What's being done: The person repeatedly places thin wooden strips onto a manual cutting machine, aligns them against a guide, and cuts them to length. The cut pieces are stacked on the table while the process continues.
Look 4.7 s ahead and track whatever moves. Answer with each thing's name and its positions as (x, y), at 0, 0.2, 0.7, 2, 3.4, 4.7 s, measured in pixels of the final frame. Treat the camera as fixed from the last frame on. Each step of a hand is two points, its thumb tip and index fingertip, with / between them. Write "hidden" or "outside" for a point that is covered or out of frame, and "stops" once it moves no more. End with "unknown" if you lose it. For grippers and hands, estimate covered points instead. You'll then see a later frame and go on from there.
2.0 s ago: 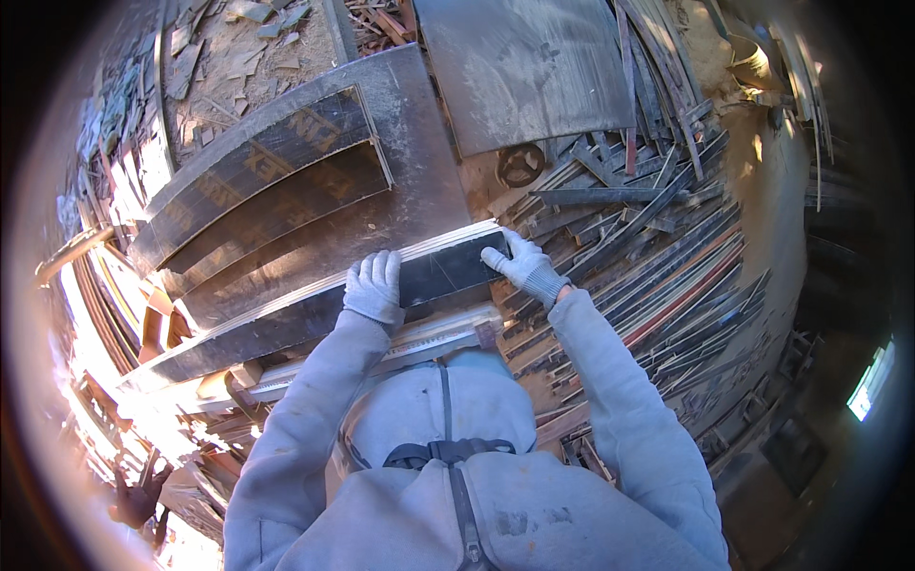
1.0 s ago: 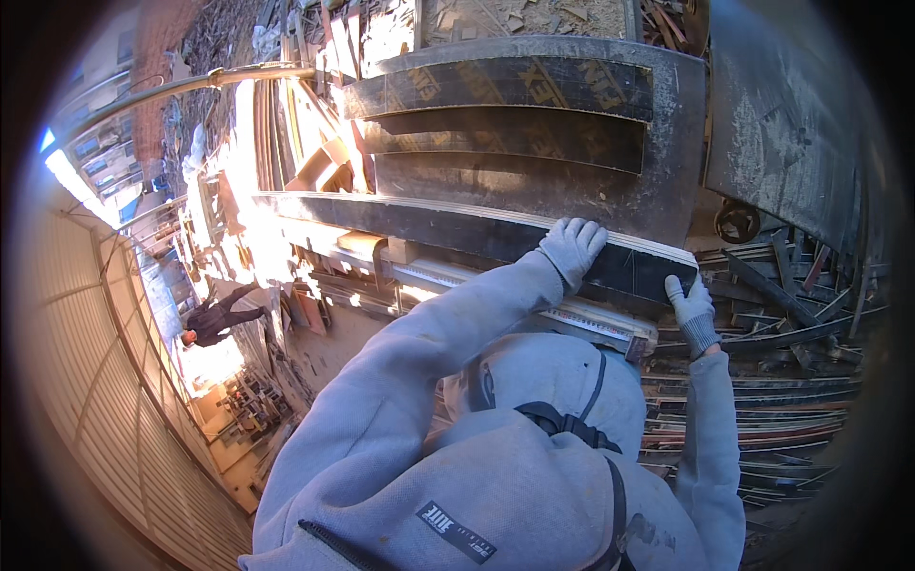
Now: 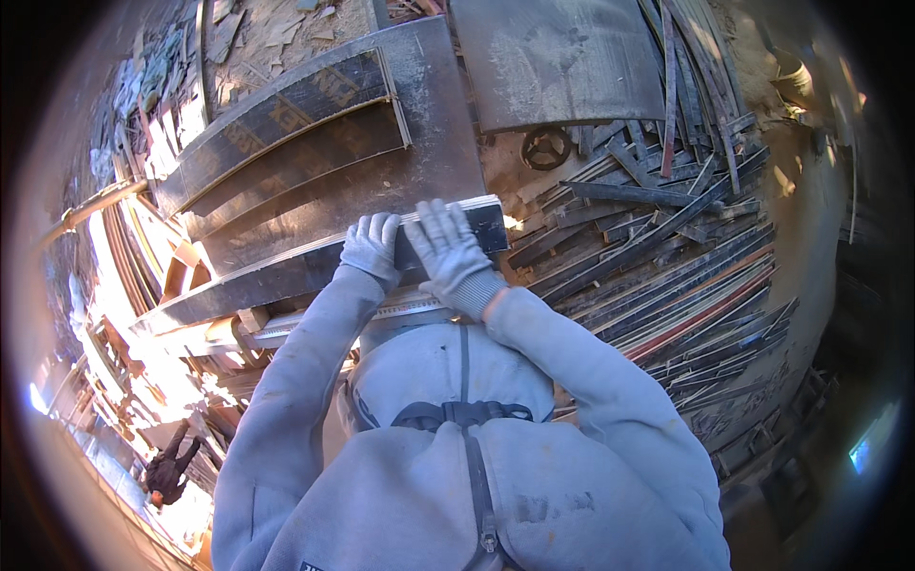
long bundle of black plywood strips: (312, 271) (309, 270) (289, 266) (289, 249) (279, 243) (268, 219)
sliding saw table with ruler fence: (336, 203) (332, 196) (315, 179) (314, 120) (305, 122) (292, 92)
left hand: (402, 262)/(397, 216) (403, 256)/(398, 211) (377, 245)/(364, 198) (355, 221)/(344, 180) (349, 212)/(337, 167) (343, 184)/(327, 140)
right hand: (423, 273)/(415, 213) (418, 241)/(402, 203) (426, 222)/(405, 185) (418, 203)/(396, 158) (418, 186)/(390, 147) (409, 164)/(380, 119)

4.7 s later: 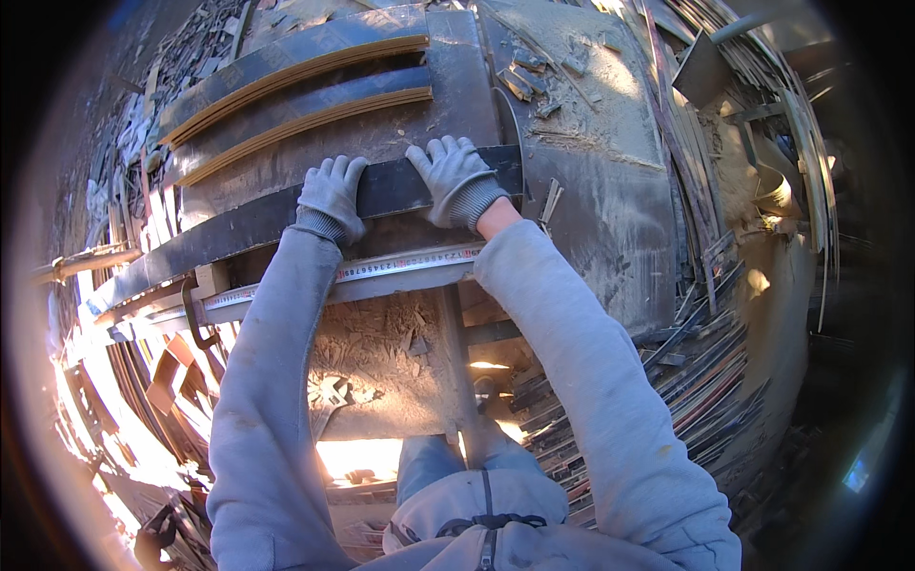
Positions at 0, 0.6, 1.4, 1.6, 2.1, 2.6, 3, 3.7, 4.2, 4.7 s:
long bundle of black plywood strips: (272, 217) (254, 268) (266, 393) (265, 387) (258, 393) (242, 400) (238, 404) (230, 394) (273, 404) (306, 422)
sliding saw table with ruler fence: (329, 143) (318, 202) (342, 319) (339, 314) (331, 323) (324, 333) (326, 334) (325, 327) (350, 335) (350, 335)
left hand: (358, 218)/(360, 161) (393, 256)/(396, 218) (430, 387)/(429, 349) (435, 379)/(431, 342) (448, 368)/(444, 332) (449, 356)/(445, 327) (449, 365)/(442, 330) (453, 350)/(444, 326) (578, 377)/(580, 335) (453, 452)/(372, 440)
right hand: (433, 206)/(418, 150) (458, 247)/(445, 189) (532, 379)/(540, 339) (536, 381)/(546, 340) (410, 390)/(422, 325) (325, 402)/(330, 329) (320, 403)/(324, 328) (294, 393)/(298, 314) (313, 386)/(321, 300) (441, 368)/(471, 276)

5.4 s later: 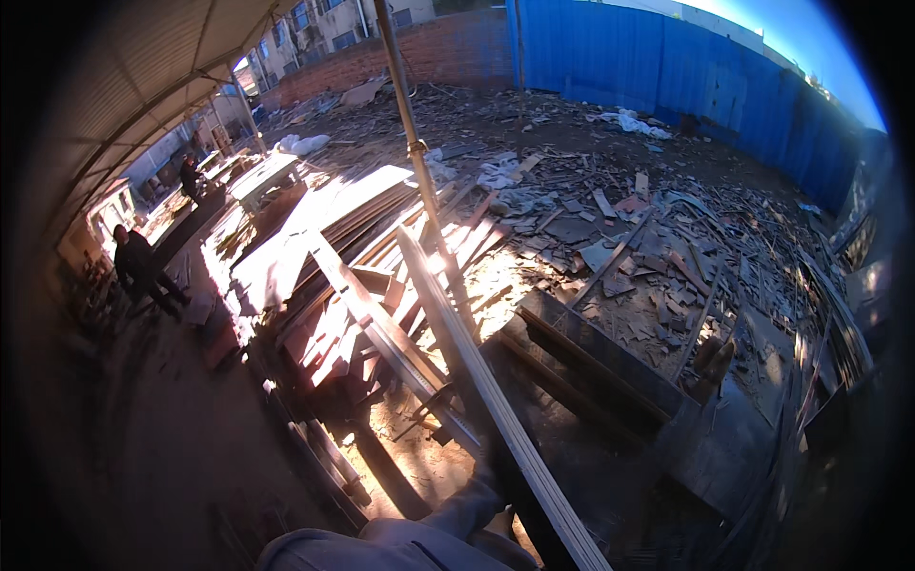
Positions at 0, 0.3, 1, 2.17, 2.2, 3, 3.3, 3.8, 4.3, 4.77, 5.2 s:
long bundle of black plywood strips: (522, 464) (484, 408) (690, 568) (631, 533) (634, 534) (615, 533) (603, 534) (598, 537) (621, 544) stops
left hand: (482, 431)/(519, 431) (472, 462)/(518, 465) outside/(521, 543) (629, 517)/(612, 489) (630, 517)/(614, 489) (609, 507)/(603, 486) (577, 510)/(598, 479) (544, 495)/(565, 467) (546, 489)/(559, 461) (545, 485)/(559, 457) (560, 498)/(576, 469)
right hand: (609, 485)/(642, 475) (565, 522)/(601, 498) outside outside outside outside outside outside outside outside outside

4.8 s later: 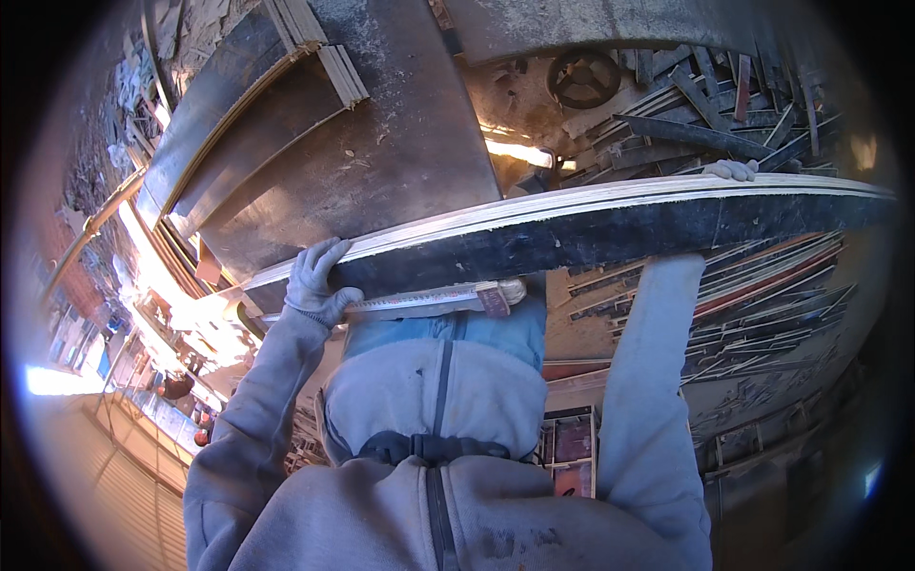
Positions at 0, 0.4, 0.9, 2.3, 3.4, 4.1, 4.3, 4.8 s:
long bundle of black plywood strips: (540, 233) (547, 232) (540, 234) (514, 228) (546, 198) (536, 199) (542, 197) (550, 193)
sliding saw table with ruler fence: (336, 171) (336, 171) (336, 171) (336, 171) (336, 171) (336, 171) (336, 171) (337, 131)
left hand: (366, 298)/(344, 242) (390, 296)/(366, 237) (405, 289)/(383, 234) (412, 267)/(394, 213) (364, 236)/(358, 204) stops
right hand: (750, 202)/(727, 180) (744, 213)/(720, 190) (784, 206)/(763, 219) (763, 165)/(748, 177) (788, 184)/(751, 166) (786, 191)/(751, 168) (785, 189)/(752, 164) (786, 186)/(754, 155)

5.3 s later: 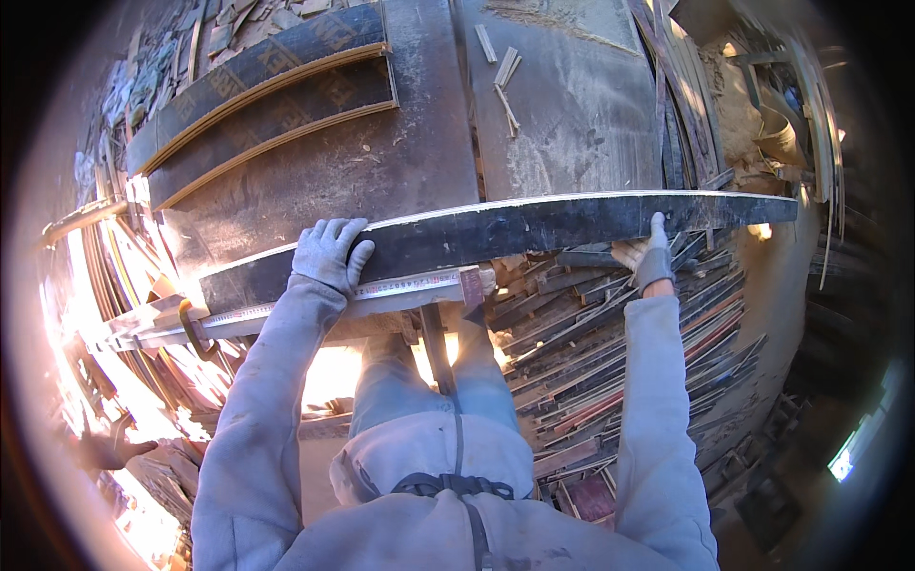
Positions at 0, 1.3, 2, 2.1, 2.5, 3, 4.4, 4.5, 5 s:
long bundle of black plywood strips: (500, 228) (503, 208) (500, 213) (495, 211) (494, 213) (494, 211) (497, 202) (496, 200) (661, 214)
sliding saw table with ruler fence: (322, 174) (313, 161) (312, 173) (311, 172) (307, 188) (308, 187) (307, 231) (306, 234) (291, 237)
left hand: (368, 246)/(361, 221) (364, 220)/(357, 206) (363, 219)/(355, 210) (364, 220)/(357, 211) (387, 266)/(362, 208) (374, 292)/(368, 223) (370, 280)/(367, 216) (369, 278)/(367, 216) (373, 269)/(366, 197)
right hand: (660, 213)/(631, 226) (446, 253)/(438, 281) (553, 245)/(570, 179) (576, 230)/(569, 164) (582, 215)/(569, 171) (583, 215)/(569, 173) (582, 203)/(569, 160) (581, 203)/(569, 159) (574, 195)/(576, 147)

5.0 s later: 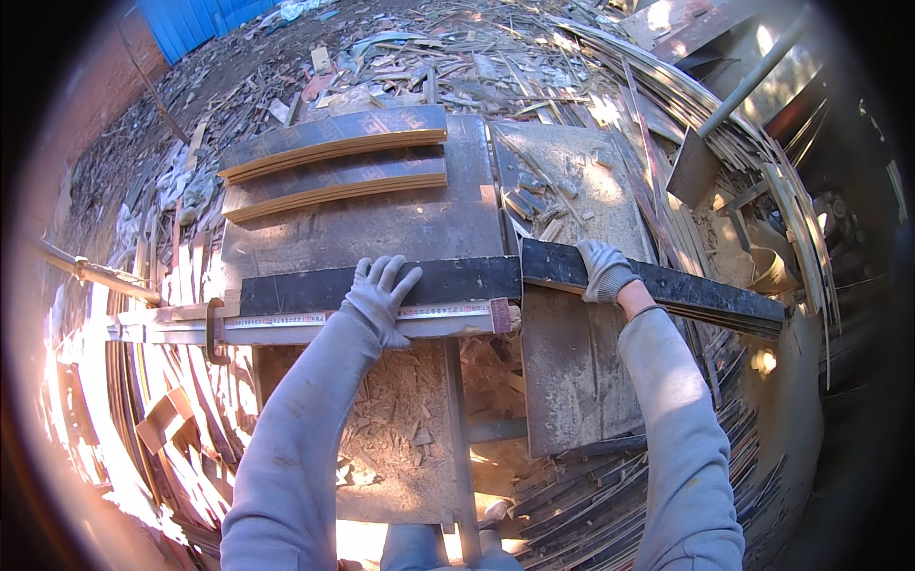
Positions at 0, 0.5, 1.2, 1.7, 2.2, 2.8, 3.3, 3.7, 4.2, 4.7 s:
long bundle of black plywood strips: (661, 288) (657, 370) (665, 431) (663, 437) (664, 437) (665, 438) (668, 438) (671, 432) (667, 422) (586, 509)
short bundle of black plywood strips: (379, 285) (378, 344) (394, 522) (372, 531) (308, 504) (333, 459) stops
sliding saw table with ruler fence: (365, 228) (326, 303) (329, 503) outside stops
left hand: (404, 348)/(414, 269) (427, 405)/(428, 328) (428, 545)/(406, 503) (399, 557)/(352, 524) (263, 499)/(278, 490) (286, 462)/(312, 469) (356, 511)/(369, 503) unknown
right hand: (586, 294)/(581, 252) (626, 415)/(611, 374) (643, 468)/(631, 448) (648, 466)/(632, 447) (641, 464)/(626, 448) (648, 463)/(634, 442) (639, 469)/(627, 450) (632, 472)/(623, 452) (624, 470)/(614, 446) (500, 562)/(467, 543)

